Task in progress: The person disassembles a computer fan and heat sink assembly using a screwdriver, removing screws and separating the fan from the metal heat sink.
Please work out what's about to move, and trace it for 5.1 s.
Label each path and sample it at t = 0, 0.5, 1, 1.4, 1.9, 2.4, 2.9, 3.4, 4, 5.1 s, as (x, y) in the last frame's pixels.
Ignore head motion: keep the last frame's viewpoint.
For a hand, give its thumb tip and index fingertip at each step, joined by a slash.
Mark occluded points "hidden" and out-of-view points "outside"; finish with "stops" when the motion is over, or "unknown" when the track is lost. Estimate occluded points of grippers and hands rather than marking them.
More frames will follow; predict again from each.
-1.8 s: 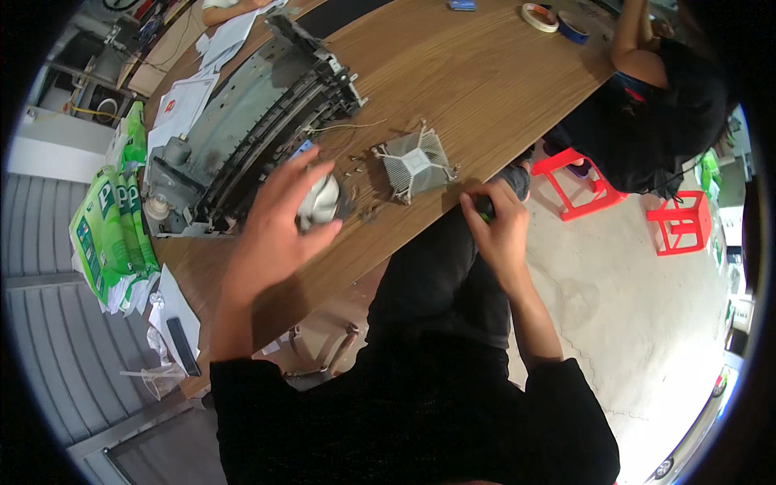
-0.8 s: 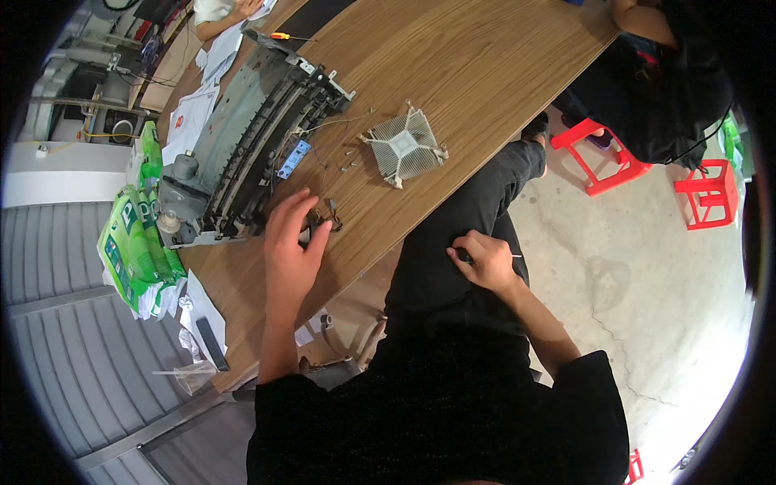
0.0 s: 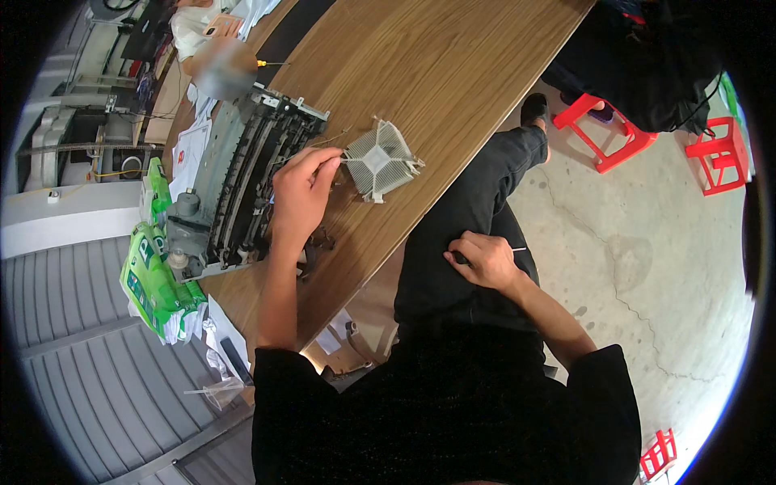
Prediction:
green-handled screwdriver: (462, 257) (462, 258) (467, 247) (450, 171) (398, 169) (369, 195) (363, 185) (331, 172) (366, 216) (338, 171)
square metal heat sink: (380, 160) (387, 162) (401, 156) (408, 155) (410, 152) (409, 153) (410, 153) (393, 158) (395, 161) (389, 135)
left hand: (335, 161)/(336, 149) (344, 169)/(340, 165) (367, 169)/(361, 167) (376, 175)/(371, 171) (381, 174)/(373, 170) (379, 174)/(373, 170) (381, 175)/(374, 170) (401, 196)/(393, 163) (412, 191)/(416, 175) (404, 191)/(394, 181)
right hand: (450, 254)/(456, 249) (448, 258)/(454, 251) (450, 249)/(457, 242) (594, 102)/(449, 93) (386, 102)/(400, 86) (397, 183)/(341, 149) (331, 125)/(352, 103) (325, 220)/(331, 118) (335, 254)/(338, 145) (327, 203)/(308, 107)

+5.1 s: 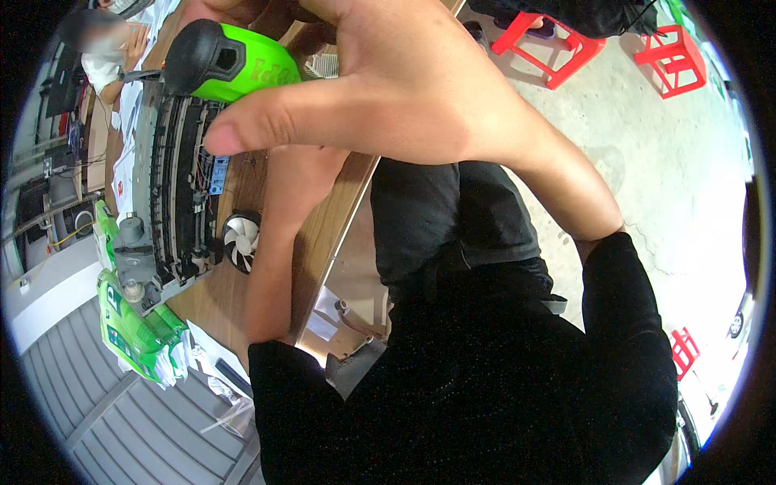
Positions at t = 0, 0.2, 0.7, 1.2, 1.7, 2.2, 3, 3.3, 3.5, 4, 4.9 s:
green-handled screwdriver: (249, 65) (243, 43) (241, 51) (265, 78) (292, 76) (290, 70) (320, 66) (300, 63) (319, 63) outside outside
square metal heat sink: (323, 73) hidden hidden hidden hidden (325, 87) (324, 89) (320, 88) (322, 89) (339, 86) (339, 86)
left hand: (354, 130)/(341, 122) (357, 121)/(344, 120) (359, 120)/(341, 114) (346, 119)/(341, 107) (379, 130)/(368, 112) (385, 123)/(371, 116) (383, 124)/(375, 114) (384, 122)/(372, 114) (386, 122)/(372, 116) (384, 123)/(381, 116) (383, 125)/(381, 113)
right hand: (238, 110)/(200, 3) (231, 148)/(180, 1) (219, 92)/outside (239, 160)/(225, 49) (290, 88)/(269, 29) (298, 50)/(276, 5) (314, 102)/(286, 27) (306, 95)/outside (312, 85)/(301, 5) outside outside

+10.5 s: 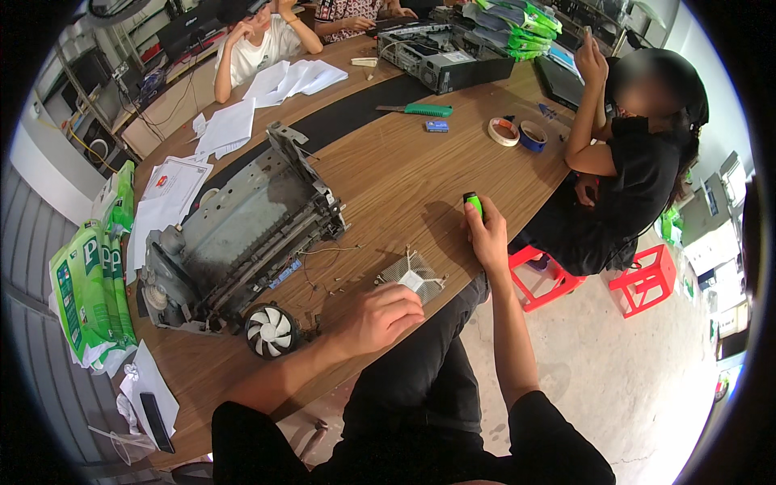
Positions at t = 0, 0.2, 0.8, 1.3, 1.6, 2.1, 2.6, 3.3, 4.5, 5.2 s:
green-handled screwdriver: (474, 207) (474, 207) (474, 207) (474, 208) (474, 209) (474, 208) (478, 153) (565, 236) (543, 236) (553, 191)
left hand: (422, 321)/(417, 314) (423, 321)/(410, 314) (423, 318)/(409, 313) (422, 321)/(413, 314) (422, 320)/(418, 314) (420, 320)/(413, 312) (426, 398)/(433, 386) (407, 412)/(415, 391) stops

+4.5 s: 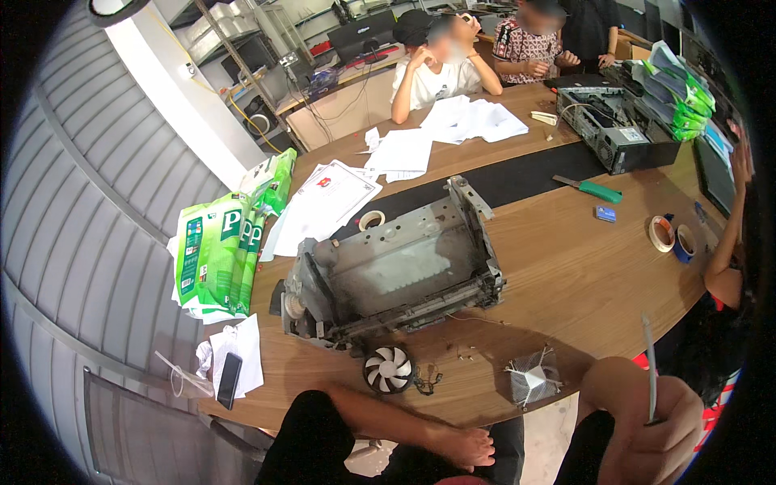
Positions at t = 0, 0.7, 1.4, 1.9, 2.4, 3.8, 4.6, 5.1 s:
green-handled screwdriver: (652, 406) (680, 372) (670, 384) (659, 400) (674, 371) (638, 286) (645, 287) (647, 288)
black smartphone: (229, 381) (229, 381) (229, 381) (229, 381) (229, 381) (235, 364) (233, 373) (233, 371)
left hand: (465, 471)/(483, 458) (465, 470)/(483, 458) (470, 474)/(485, 460) (470, 471)/(489, 457) (469, 469)/(489, 455) (244, 376)/(231, 371) (206, 388)/(200, 380) (208, 387)/(200, 379)

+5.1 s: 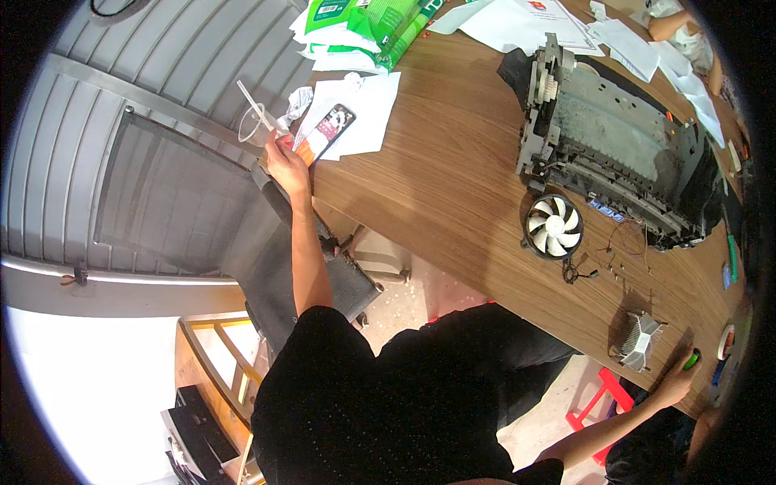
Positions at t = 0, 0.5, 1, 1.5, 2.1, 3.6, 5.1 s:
black cooling fan with white blades: (554, 226) (554, 226) (554, 226) (551, 222) (517, 208) (639, 332) (636, 332)
green-handled screwdriver: (691, 360) (688, 366) (685, 353) (687, 349) (689, 345) (688, 350) (656, 368)
black smartphone: (323, 133) (322, 128) (334, 145) stops
left hand: (282, 143)/(276, 131) (285, 140)/(281, 128) (314, 147)/(308, 139) (561, 251)/(582, 235) (502, 239)/(555, 198) (621, 351)/(667, 325) (611, 339)/(656, 317)
right hand: (692, 349)/(699, 349) (688, 350)/(694, 355) (689, 340)/(691, 349) (690, 337)/(692, 346) (689, 340)/(691, 350) (690, 339)/(690, 351) (655, 356)/(639, 358)

